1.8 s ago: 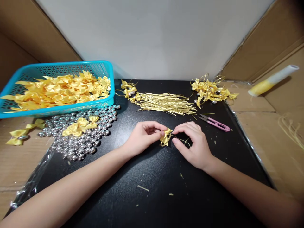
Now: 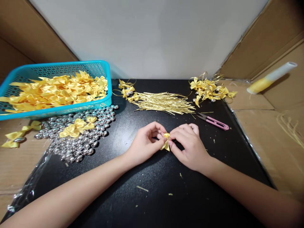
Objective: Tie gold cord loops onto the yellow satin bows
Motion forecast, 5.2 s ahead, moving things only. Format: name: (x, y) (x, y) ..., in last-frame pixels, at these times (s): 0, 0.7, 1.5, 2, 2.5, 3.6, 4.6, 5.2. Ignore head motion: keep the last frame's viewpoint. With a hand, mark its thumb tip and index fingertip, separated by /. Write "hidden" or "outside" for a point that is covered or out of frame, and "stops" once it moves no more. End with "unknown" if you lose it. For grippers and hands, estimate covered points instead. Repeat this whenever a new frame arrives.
left hand: (170, 140)/(165, 136) (169, 138)/(161, 133) (168, 141)/(163, 135) (168, 139)/(161, 134) (167, 139)/(169, 141) (167, 141)/(166, 143) (166, 140)/(165, 140) (167, 143)/(165, 140)

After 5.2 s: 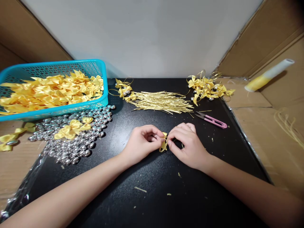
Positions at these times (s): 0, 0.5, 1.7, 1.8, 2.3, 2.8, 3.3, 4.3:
left hand: (165, 143)/(163, 140) (164, 142)/(162, 139) (164, 142)/(161, 139) (164, 142)/(161, 139) (163, 140)/(166, 140) (165, 143)/(167, 140) (165, 146)/(165, 145) (161, 146)/(163, 149)
right hand: (169, 139)/(170, 144) (169, 140)/(169, 144) (168, 140)/(169, 145) (168, 140)/(169, 145) (170, 140)/(170, 145) (167, 140)/(168, 144) (167, 142)/(170, 147) (168, 150)/(171, 154)

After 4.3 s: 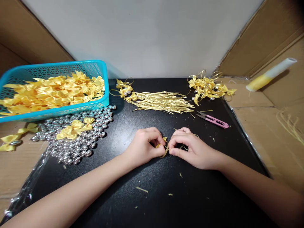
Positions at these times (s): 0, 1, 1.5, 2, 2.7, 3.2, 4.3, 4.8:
gold cord: (167, 148) (179, 141) (180, 140) (169, 143) (168, 148) (167, 148) (167, 147) (167, 145)
left hand: (163, 146)/(164, 149) (163, 143)/(162, 139) (165, 144)/(160, 138) (167, 145)/(166, 141) (169, 144)/(168, 144) (163, 142)/(164, 143) (166, 141)/(164, 141) (165, 140)/(162, 143)
right hand: (169, 150)/(173, 154) (191, 146)/(196, 149) (189, 143)/(191, 142) (170, 143)/(170, 145) (170, 143)/(170, 147) (169, 142)/(169, 146) (168, 144)/(170, 149) (168, 145)/(172, 153)

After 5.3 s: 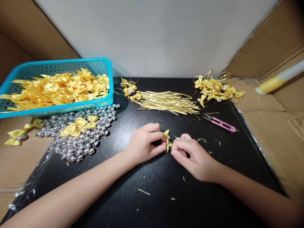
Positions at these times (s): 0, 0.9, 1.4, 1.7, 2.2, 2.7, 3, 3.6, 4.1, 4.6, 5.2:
yellow satin bow: (168, 141) (176, 145) (176, 146) (176, 145) (174, 149) (178, 144) (178, 148) (176, 148) (176, 146) (169, 147) (167, 148)
gold cord: (171, 145) (186, 152) (187, 152) (187, 152) (185, 154) (188, 138) (188, 140) (197, 139) (198, 138) (194, 138) (193, 141)
pink thread snips: (220, 123) (220, 123) (220, 123) (220, 123) (220, 123) (220, 122) (220, 122) (219, 122) (220, 127) (204, 171) (190, 164)
left hand: (167, 140)/(163, 144) (165, 143)/(166, 145) (169, 144)/(169, 142) (172, 153)/(175, 153) (173, 144)/(178, 139) (173, 152)/(177, 159) (168, 159)/(171, 164) (170, 165)/(174, 164) (182, 154)/(185, 150) (172, 150)/(175, 147) (171, 152)/(174, 146)
right hand: (173, 152)/(183, 160) (182, 140)/(191, 149) (182, 141)/(193, 150) (183, 141)/(193, 150) (178, 143)/(183, 152) (188, 133)/(194, 137) (189, 136)/(196, 140) (217, 128)/(220, 123) (216, 129)/(216, 128) (191, 147)/(189, 169) (181, 151)/(181, 166)

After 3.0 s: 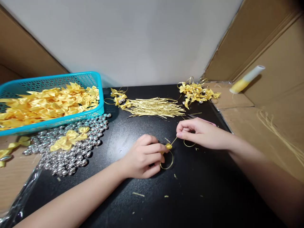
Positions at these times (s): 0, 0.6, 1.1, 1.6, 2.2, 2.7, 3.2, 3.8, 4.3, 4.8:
yellow satin bow: (167, 148) (165, 148) (166, 147) (159, 148) (158, 150) (157, 148) (155, 144) (164, 148) stops
gold cord: (175, 140) (183, 138) (184, 137) (182, 138) (181, 140) (180, 139) (179, 140) (171, 150) (167, 157) (167, 161)
pink thread snips: (202, 121) (201, 121) (203, 125) (189, 165) (178, 162) (196, 137) (194, 128) (197, 128) stops
left hand: (159, 160)/(162, 164) (161, 165)/(165, 164) (172, 153)/(174, 149) (163, 151)/(166, 148) (162, 153)/(164, 147) (162, 152)/(164, 145) (154, 136)/(158, 131) (158, 143)/(160, 130) (161, 149)/(162, 152) (164, 155)/(164, 159)
right hand: (175, 136)/(182, 139) (201, 126)/(203, 122) (201, 127)/(201, 126) (179, 146)/(178, 166) (171, 151)/(172, 165) (191, 140)/(189, 136) (193, 129)/(188, 124) (167, 146)/(167, 144) (168, 147)/(166, 149) (168, 147)/(165, 151)

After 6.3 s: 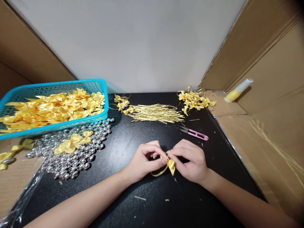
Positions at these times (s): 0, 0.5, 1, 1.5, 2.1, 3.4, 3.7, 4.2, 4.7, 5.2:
yellow satin bow: (170, 164) (169, 160) (170, 158) (169, 158) (167, 157) (165, 156) (167, 157) (165, 157) (164, 157) (165, 154)
gold cord: (161, 173) (160, 171) (166, 169) stops
left hand: (171, 161)/(167, 163) (169, 155)/(166, 160) (172, 156)/(170, 160) (172, 158)/(174, 159) (169, 155)/(171, 158) (172, 160)/(173, 156) (169, 154)/(171, 156) (167, 156)/(170, 155) (166, 155)/(169, 156) (165, 152)/(168, 155)
right hand: (171, 153)/(167, 157) (171, 158)/(165, 158) (174, 149)/(172, 154) (173, 148)/(172, 152) (174, 155)/(169, 156) (174, 150)/(172, 155) (173, 149)/(171, 153) (171, 152)/(171, 157) stops

